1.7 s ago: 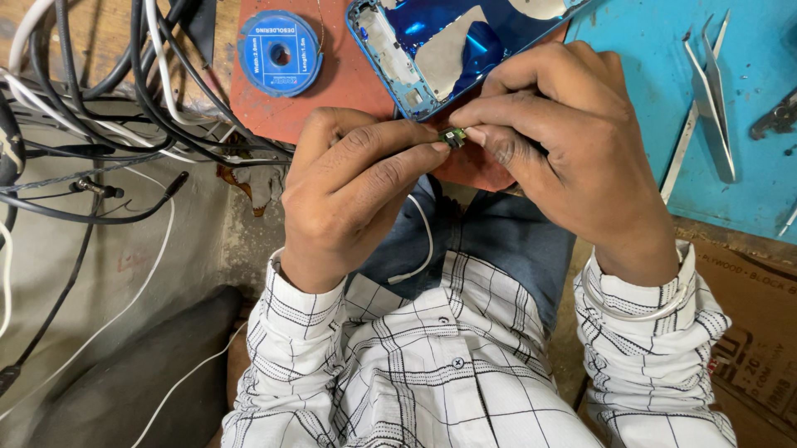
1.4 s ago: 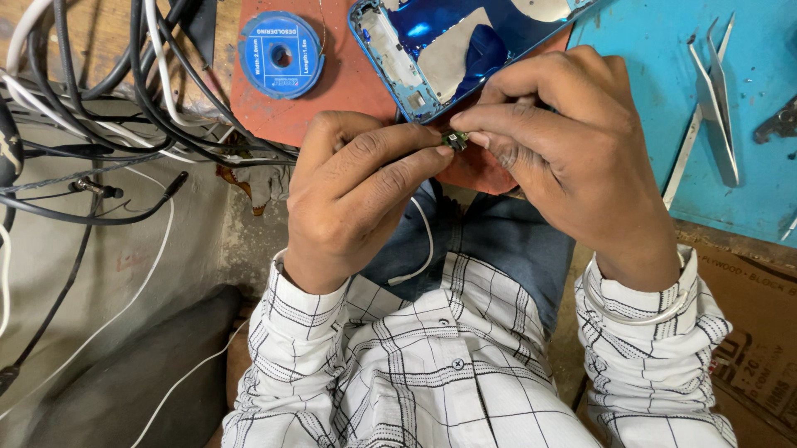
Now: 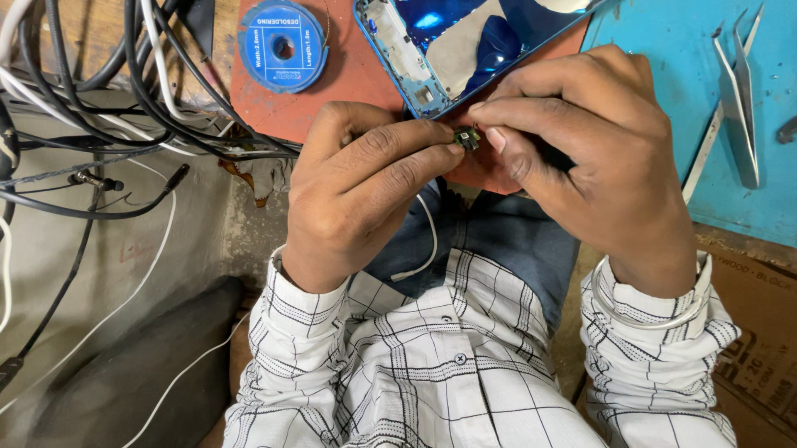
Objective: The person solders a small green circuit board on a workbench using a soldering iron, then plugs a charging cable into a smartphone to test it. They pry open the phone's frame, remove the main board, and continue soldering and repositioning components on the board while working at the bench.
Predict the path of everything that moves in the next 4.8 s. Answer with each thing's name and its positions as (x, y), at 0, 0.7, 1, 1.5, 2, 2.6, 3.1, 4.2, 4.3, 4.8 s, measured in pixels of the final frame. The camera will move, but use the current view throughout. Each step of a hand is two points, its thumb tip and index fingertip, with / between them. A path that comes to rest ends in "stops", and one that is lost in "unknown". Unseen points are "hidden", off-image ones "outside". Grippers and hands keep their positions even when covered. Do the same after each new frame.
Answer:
right hand: (493, 137)/(483, 117) (481, 150)/(484, 123) (480, 149)/(487, 128) (486, 146)/(487, 125) stops

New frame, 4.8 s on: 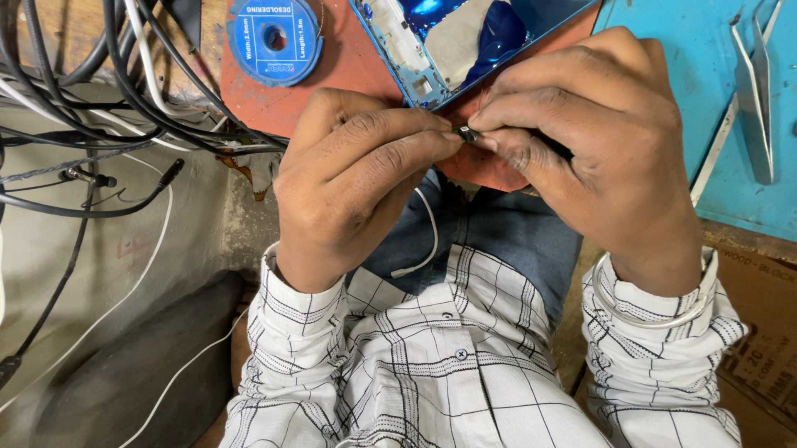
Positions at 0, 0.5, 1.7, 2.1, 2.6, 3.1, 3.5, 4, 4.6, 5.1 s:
small green circuit board: (467, 133) (470, 130) (471, 141) (470, 146) (458, 173) (467, 186) (501, 188) (546, 190) (607, 193) (604, 202)
blue opened smartphone: (478, 15) (478, 15) (478, 15) (478, 15) (478, 15) (478, 15) (497, 2) (523, 25) (529, 19) (516, 34)
left hand: (438, 164)/(448, 132) (439, 158)/(447, 128) (438, 168)/(452, 143) (434, 171)/(449, 150) (428, 163)/(410, 100) unknown
right hand: (491, 137)/(493, 124) (495, 135)/(505, 118) (498, 141)/(517, 132) (499, 140)/(507, 137) (507, 160)/(513, 145) (567, 185)/(582, 171) (565, 180)/(611, 157) (502, 217)/(659, 182) (516, 196)/outside (519, 212)/(773, 170)

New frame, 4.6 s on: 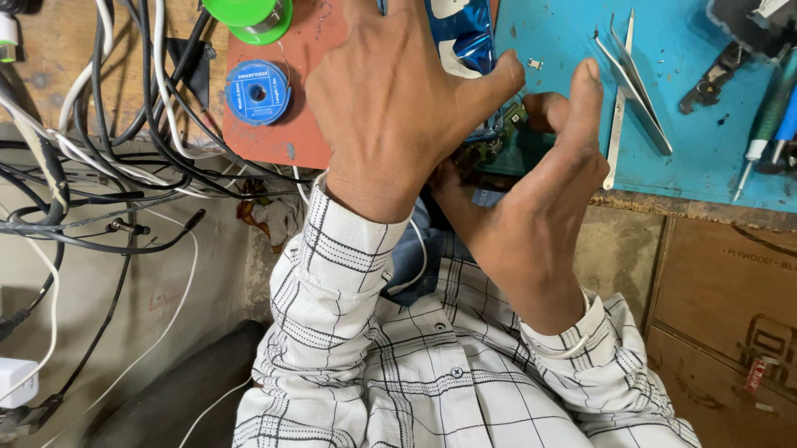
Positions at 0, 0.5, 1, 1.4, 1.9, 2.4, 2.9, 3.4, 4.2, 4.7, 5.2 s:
small green circuit board: (492, 139) (498, 151) (500, 163) (515, 161) (533, 176) (521, 179) (502, 158) (497, 153) (505, 148) (484, 158) (466, 144)
blue opened smartphone: (458, 44) (456, 57) (450, 79) (447, 80) (458, 109) (448, 105) (445, 92) (441, 80) (445, 79) (439, 89) (425, 63)
left hand: (505, 55)/outside (476, 57)/outside (438, 73)/(496, 38) (432, 70)/(493, 42) (430, 158)/(516, 59) (446, 191)/(519, 73) (471, 193)/(503, 65) (467, 189)/(500, 45) (451, 178)/(493, 48) (452, 181)/(499, 66) (449, 167)/(430, 135)
right hand: (438, 161)/(586, 88) (448, 177)/(577, 91) (457, 196)/(574, 98) (471, 195)/(599, 105) (484, 205)/(622, 143) (471, 216)/(604, 144) (468, 198)/(538, 155) (457, 191)/(516, 149) (490, 184)/(522, 161) (479, 189)/(504, 167) (460, 188)/(474, 173)

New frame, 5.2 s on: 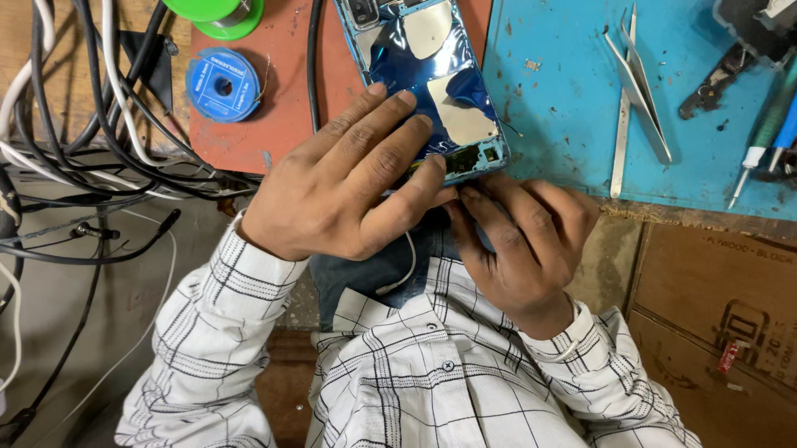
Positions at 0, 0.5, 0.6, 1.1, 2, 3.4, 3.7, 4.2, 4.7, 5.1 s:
small green circuit board: (461, 161) (432, 171) (432, 174) (432, 178) (438, 175) (383, 155) (380, 152) (377, 156) (378, 172) (381, 171)
blue opened smartphone: (417, 75) (418, 86) (419, 89) (423, 93) (422, 99) (391, 94) (390, 91) (390, 91) (380, 106) (384, 103)
curved metal tweezers: (640, 96) (640, 96) (640, 96) (640, 96) (640, 96) (640, 96) (633, 87) (596, 147) (553, 221) (518, 251)
left hand: (443, 188)/(423, 158) (436, 196)/(373, 188) (434, 199)/(376, 186) (433, 203)/(394, 155) (439, 204)/(398, 153) (413, 191)/(413, 163) (406, 184)/(405, 161) (430, 186)/(405, 155) (398, 191)/(370, 199) (447, 253)/(419, 228)
right hand: (453, 204)/(469, 191) (499, 195)/(528, 175) (510, 180)/(539, 147) (507, 177)/(514, 152) (516, 179)/(491, 164) (472, 198)/(456, 171) (607, 182)/(618, 149) (589, 193)/(601, 169) (555, 252)/(581, 239) (531, 276)/(558, 269)

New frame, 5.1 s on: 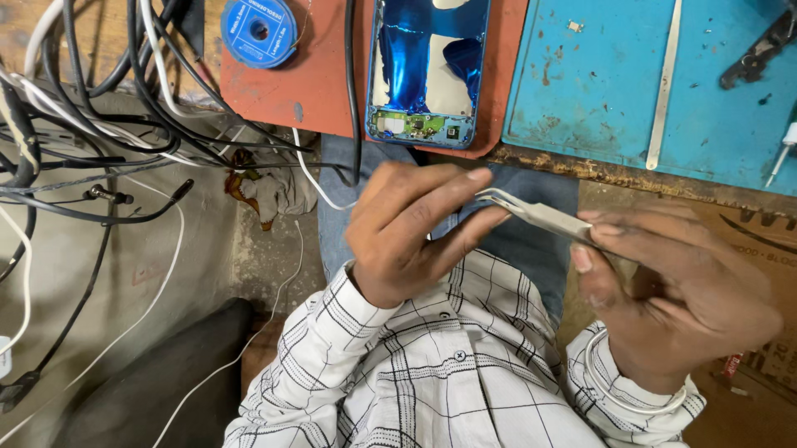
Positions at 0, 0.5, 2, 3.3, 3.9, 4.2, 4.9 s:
small green circuit board: (420, 126) (420, 126) (420, 126) (429, 83) (443, 89) (441, 91) (426, 87)
blue opened smartphone: (427, 52) (427, 52) (427, 52) (443, 20) (447, 15) (445, 23) (436, 30)
curved metal tweezers: (557, 221) (607, 280) (569, 167) (652, 96) (623, 30) (606, 31) (594, 42)
left hand: (493, 211)/(469, 176) (483, 234)/(496, 216) (438, 185)/(432, 146) (483, 166)/(455, 96) (466, 127)/(444, 77) (456, 112)/(443, 77) (454, 95)/(430, 71)
right hand: (585, 237)/(615, 228) (540, 274)/(551, 241) (509, 149)/(519, 121) (575, 86)/(573, 75) (564, 46)/(575, 26) (542, 54)/(556, 40) (519, 58)/(535, 45)

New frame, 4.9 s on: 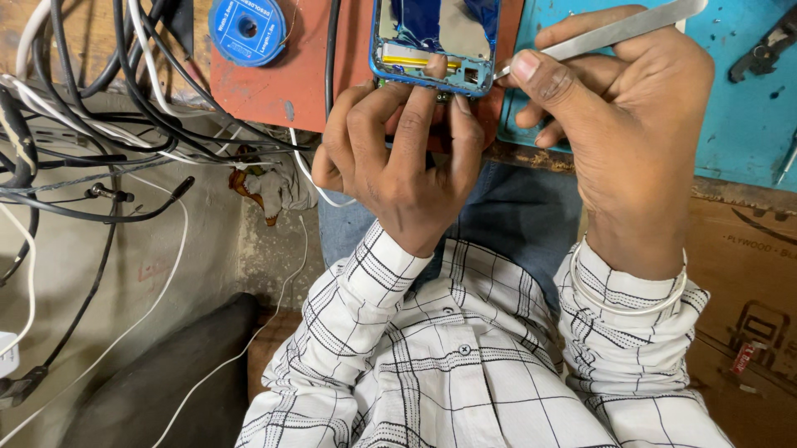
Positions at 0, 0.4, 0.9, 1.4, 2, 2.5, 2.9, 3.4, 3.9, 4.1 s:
small green circuit board: (426, 87) (417, 79) (425, 79) hidden hidden hidden hidden (413, 81) stops
blue opened smartphone: (436, 27) (439, 25) (460, 20) (471, 27) (475, 28) (467, 27) (464, 29) (463, 26) (460, 30) (460, 32)
curved metal tweezers: (604, 36) (607, 34) (627, 29) (628, 36) (633, 38) (624, 34) (596, 23) (562, 42) (544, 45) (542, 47)
left hand: (455, 96)/(430, 71) (447, 102)/(433, 80) (490, 143)/(475, 97) (493, 155)/(476, 93) (497, 152)/(486, 91) (498, 150)/(489, 92) (501, 156)/(489, 90) (506, 157)/(484, 73) stops
right hand: (524, 58)/(541, 42) (524, 58)/(545, 39) (540, 55)/(567, 34) (559, 55)/(580, 34) (562, 61)/(584, 39) (569, 46)/(594, 24) (574, 35)/(589, 4) (588, 30)/(593, 16) (572, 18)/(567, 9) (573, 15)/(567, 12)

